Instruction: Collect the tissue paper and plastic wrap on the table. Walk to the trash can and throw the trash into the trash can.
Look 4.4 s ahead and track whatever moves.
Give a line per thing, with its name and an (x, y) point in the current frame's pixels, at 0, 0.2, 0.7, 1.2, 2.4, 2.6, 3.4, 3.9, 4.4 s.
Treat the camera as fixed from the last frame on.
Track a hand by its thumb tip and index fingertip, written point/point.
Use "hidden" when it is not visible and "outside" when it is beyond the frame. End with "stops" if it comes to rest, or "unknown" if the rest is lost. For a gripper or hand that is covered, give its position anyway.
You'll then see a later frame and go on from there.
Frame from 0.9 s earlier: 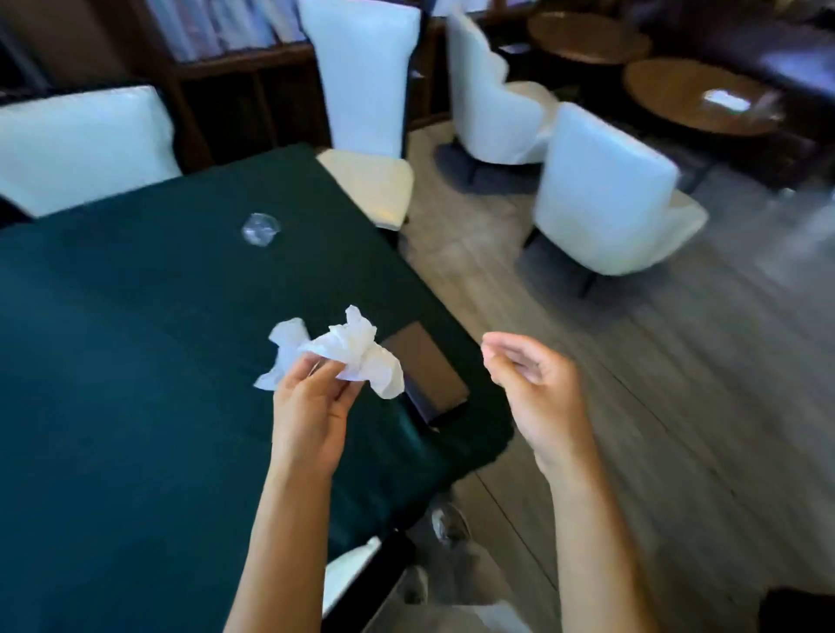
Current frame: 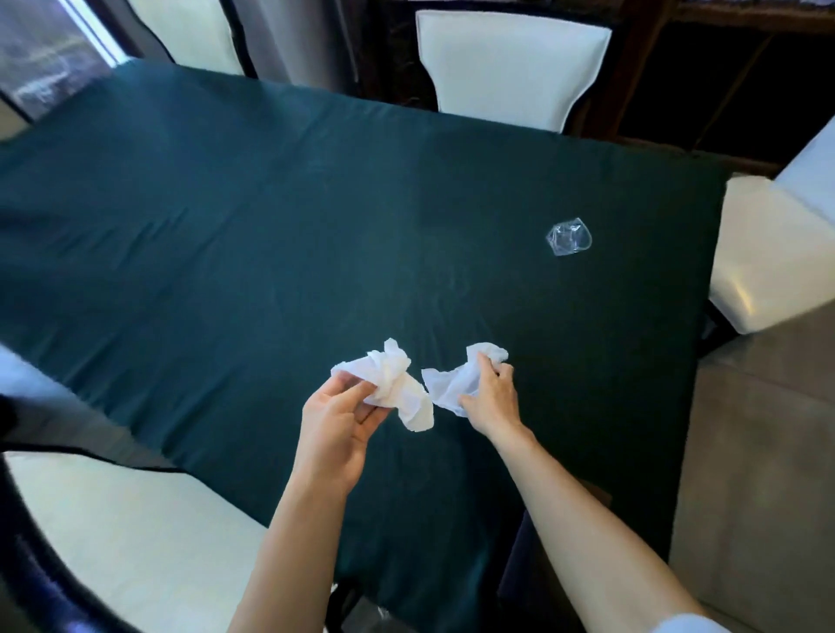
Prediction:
crumpled white tissue: (389, 380) (393, 367) (453, 339) (468, 320) (329, 359) (186, 455) outside outside outside
crumpled white tissue: (461, 378) (443, 428) (488, 377) (495, 345) hidden hidden hidden hidden hidden
clear plastic wrap: (569, 236) (569, 236) (569, 236) (568, 234) (348, 322) (209, 418) outside outside outside
left hand: (375, 380)/(385, 366) (387, 375)/(393, 359) (476, 347)/(480, 345) (476, 331)/(479, 329) (301, 338)/(341, 334) (152, 454)/(209, 420) outside outside outside
right hand: (470, 400)/(473, 361) (455, 418)/(439, 418) (478, 342)/(472, 335) (562, 233)/(604, 248) (341, 350)/(349, 299) (203, 448)/(229, 368) outside outside outside

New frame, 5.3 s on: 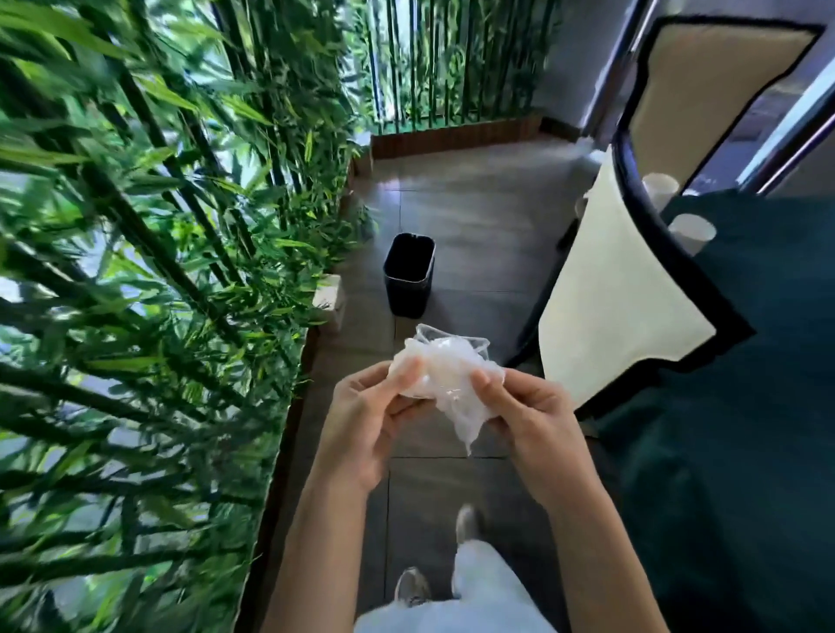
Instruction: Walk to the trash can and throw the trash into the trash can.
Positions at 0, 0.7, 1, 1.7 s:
crumpled white tissue: (447, 380) (458, 186) (439, 183) (409, 242)
clear plastic wrap: (451, 343) (456, 166) (435, 168) (405, 233)
left hand: (420, 364)/(434, 362) (441, 177)/(448, 180) (425, 177)/(431, 180) (398, 240)/(396, 252)
right hand: (483, 369)/(456, 380) (472, 181)/(463, 184) (452, 178)/(448, 180) (424, 241)/(425, 251)

